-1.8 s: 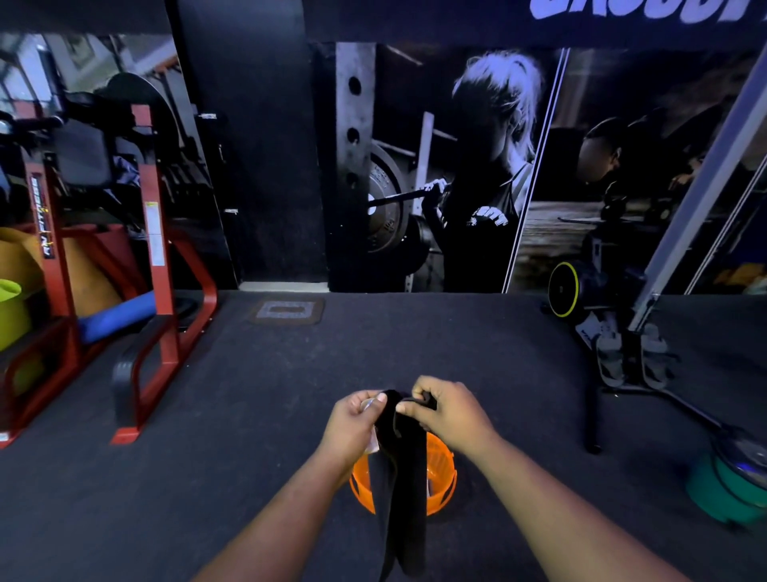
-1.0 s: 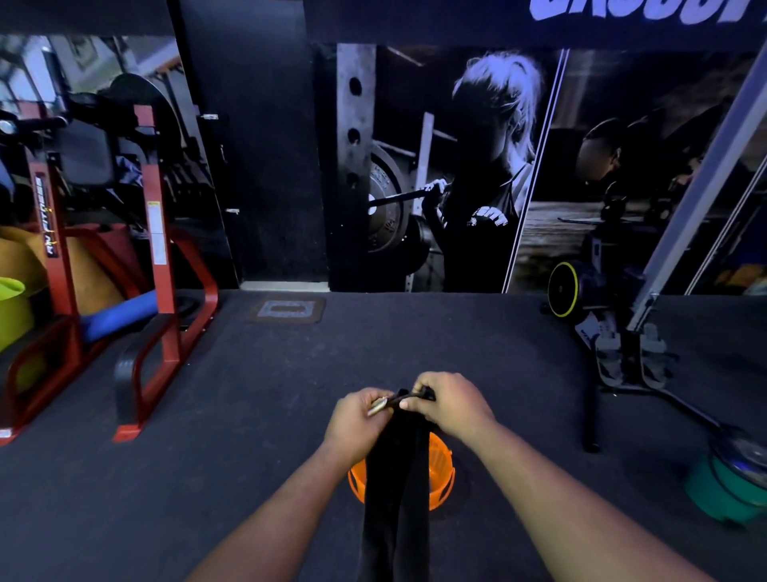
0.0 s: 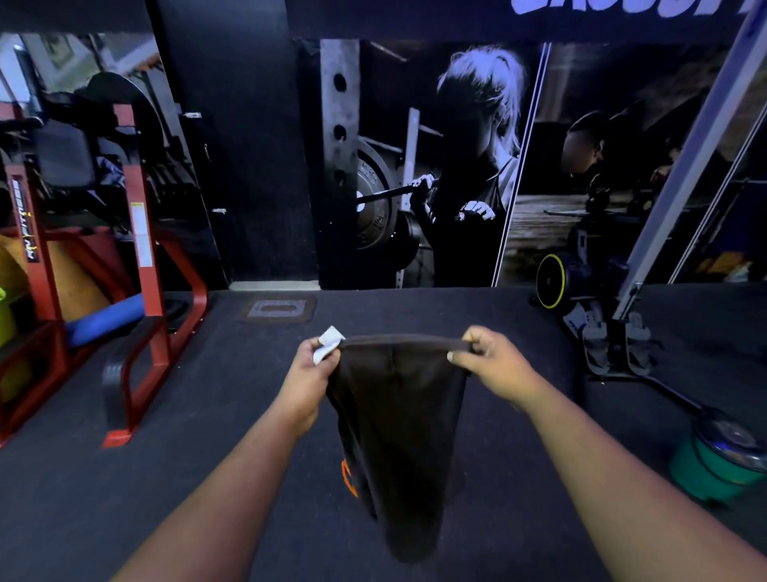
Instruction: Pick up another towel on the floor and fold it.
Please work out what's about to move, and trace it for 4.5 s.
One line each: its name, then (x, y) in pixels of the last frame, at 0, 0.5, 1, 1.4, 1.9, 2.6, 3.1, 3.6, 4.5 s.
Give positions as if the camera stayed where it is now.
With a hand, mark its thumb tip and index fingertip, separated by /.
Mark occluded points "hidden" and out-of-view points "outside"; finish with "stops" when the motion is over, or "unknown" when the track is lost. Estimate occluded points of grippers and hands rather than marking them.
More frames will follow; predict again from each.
black towel: (399, 438) (385, 441) (386, 439) (409, 408) (394, 441) (393, 424) (387, 431) (403, 442) (394, 446)
left hand: (339, 351)/(336, 342) (332, 337)/(334, 345) (362, 398)/(363, 368) (381, 320)/(387, 301) (391, 404)/(395, 394) (359, 338)/(366, 341) (367, 351)/(371, 344) (357, 355)/(334, 358) (343, 369)/(342, 360)
right hand: (447, 353)/(464, 354) (446, 359)/(459, 349) (446, 335)/(453, 319) (409, 403)/(411, 378) (422, 344)/(415, 337) (433, 350)/(428, 343) (441, 387)/(438, 385) (447, 353)/(446, 360) (447, 391)/(450, 386)

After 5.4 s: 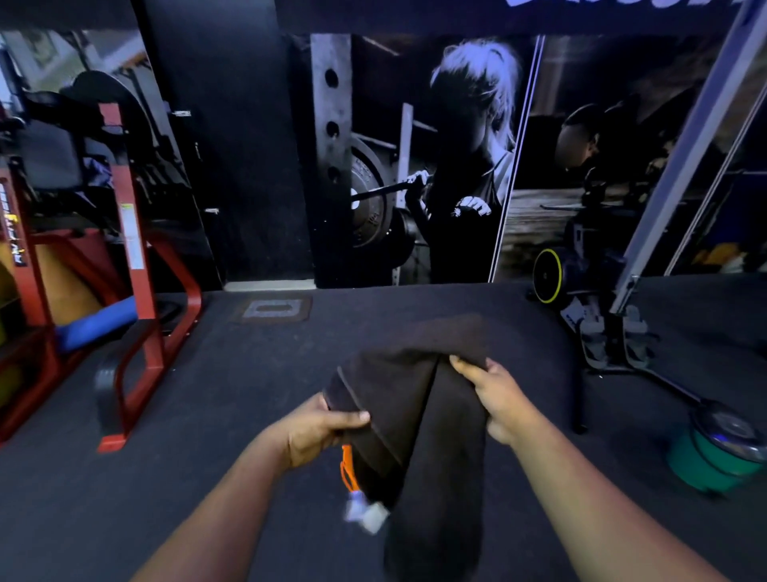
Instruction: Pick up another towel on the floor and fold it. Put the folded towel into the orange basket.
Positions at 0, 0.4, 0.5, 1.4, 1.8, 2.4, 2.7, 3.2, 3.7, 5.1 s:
black towel: (422, 432) (385, 433) (388, 412) (442, 453) (435, 462) (399, 418) (400, 445) (399, 493) (399, 494) (406, 494)
left hand: (373, 414)/(374, 397) (339, 354)/(349, 356) (330, 341)/(345, 344) (401, 433)/(394, 411) (393, 433)/(391, 420) (368, 407)/(370, 407) (357, 471)/(356, 465) (353, 558)/(351, 559) (362, 556)/(358, 555) (393, 414)/(368, 417)
right hand: (456, 358)/(449, 354) (443, 406)/(436, 397) (449, 392)/(444, 385) (478, 438)/(477, 411) (472, 435)/(470, 424) (421, 396)/(424, 403) (420, 411)/(416, 412) (419, 469)/(416, 474) (415, 456)/(412, 454) (400, 418)/(410, 409)

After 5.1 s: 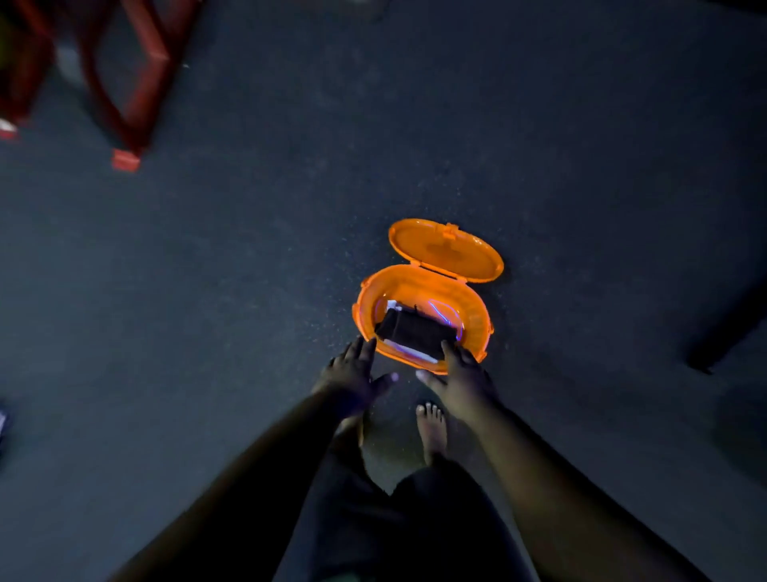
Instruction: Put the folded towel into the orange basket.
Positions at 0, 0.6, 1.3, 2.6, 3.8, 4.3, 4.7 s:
left hand: (403, 372)/(369, 334) outside outside unknown
right hand: (418, 372)/(447, 341) outside/(208, 482) outside unknown

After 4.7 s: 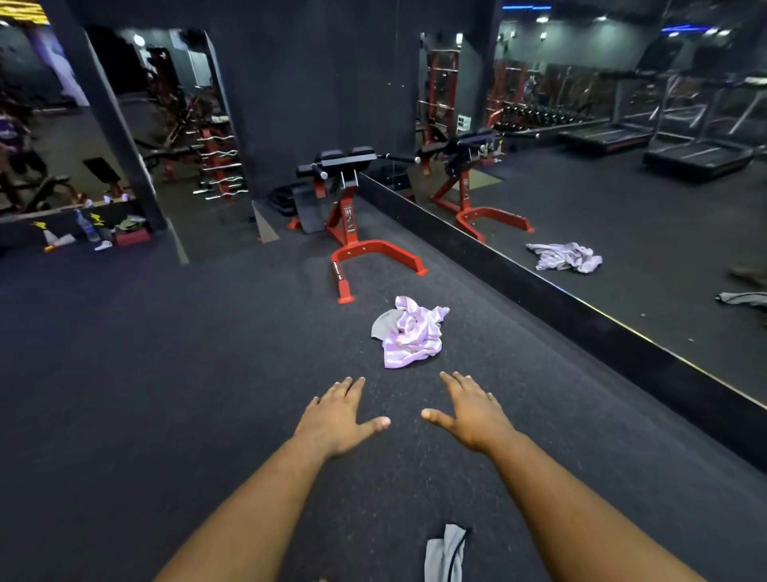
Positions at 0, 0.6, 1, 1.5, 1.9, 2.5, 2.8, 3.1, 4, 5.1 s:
lilac and white striped towel: (413, 332) (413, 332) (413, 332) (413, 332) (413, 332) (417, 329) (416, 309) (419, 275) (424, 283) (309, 540)
left hand: (387, 413)/(360, 370) (369, 297)/(358, 280) (385, 242)/(374, 246) (396, 246)/(387, 245) (400, 283)/(391, 284) (404, 322)/(397, 322) (406, 297)/(399, 296) (414, 257)/(410, 256) (423, 249)/(453, 258) (388, 489)/(463, 579)
right hand: (423, 404)/(445, 366) (393, 296)/(413, 283) (406, 257)/(421, 253) (407, 250)/(419, 249) (412, 292)/(416, 290) (424, 324)/(425, 326) (420, 299)/(423, 305) (429, 260)/(430, 265) (440, 268)/(434, 272) outside

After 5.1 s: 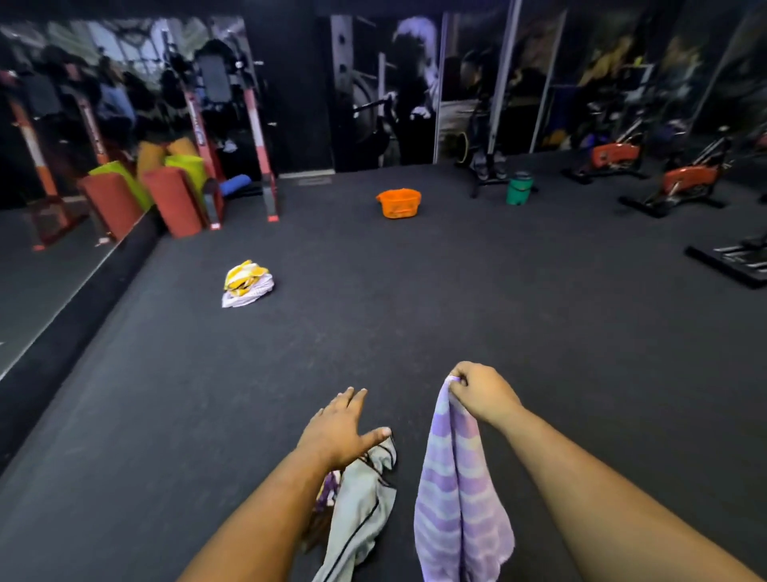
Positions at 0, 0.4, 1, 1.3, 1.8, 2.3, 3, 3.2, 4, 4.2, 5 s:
lilac and white striped towel: (460, 492) (460, 372) (462, 274) (460, 244) (463, 203) (459, 179) (436, 150) (435, 146) (423, 120) (423, 120) (410, 120)
left hand: (392, 425)/(361, 384) (415, 323)/(391, 300) (445, 239)/(423, 231) (440, 220)/(424, 210) (445, 183)/(432, 175) (442, 166)/(429, 161) (424, 144)/(414, 141) (428, 136)/(416, 137) (421, 118)/(418, 117) (420, 124)/(415, 130) (409, 113)/(404, 115)
right hand: (457, 382)/(454, 389) (464, 304)/(461, 309) (471, 231)/(470, 235) (468, 205)/(466, 208) (470, 170)/(469, 173) (460, 151)/(459, 153) (442, 133)/(441, 135) (438, 131)/(438, 132) (422, 111)/(420, 113) (423, 105)/(422, 106) (412, 114)/(413, 114)

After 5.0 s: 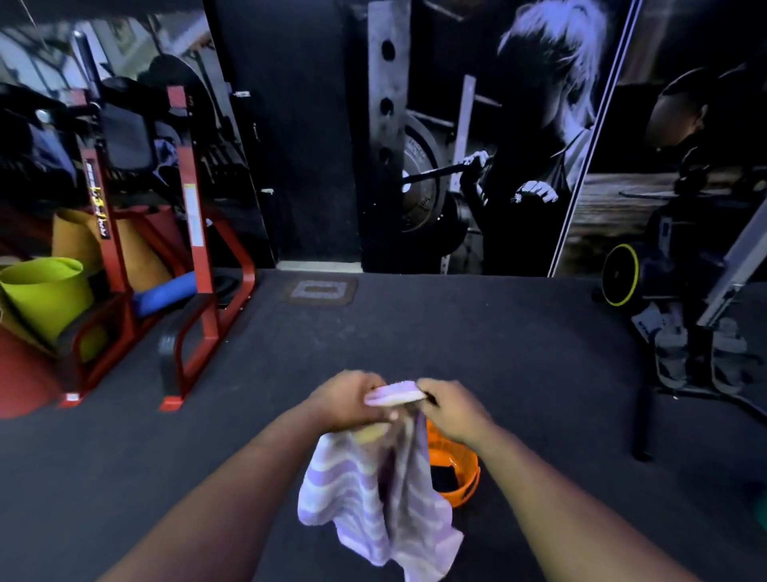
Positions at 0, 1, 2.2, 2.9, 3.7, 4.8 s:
lilac and white striped towel: (381, 480) (354, 430) (377, 432) (374, 442) (392, 441) (386, 458)
left hand: (394, 417)/(374, 407) (355, 336)/(356, 351) (370, 409)/(350, 409) (363, 380)/(346, 380) (352, 346)/(356, 361) (390, 371)/(395, 367)
right hand: (417, 403)/(422, 404) (394, 361)/(405, 367) (418, 336)/(431, 346) (416, 347)/(432, 355) (445, 359)/(460, 359) (395, 383)/(387, 378)

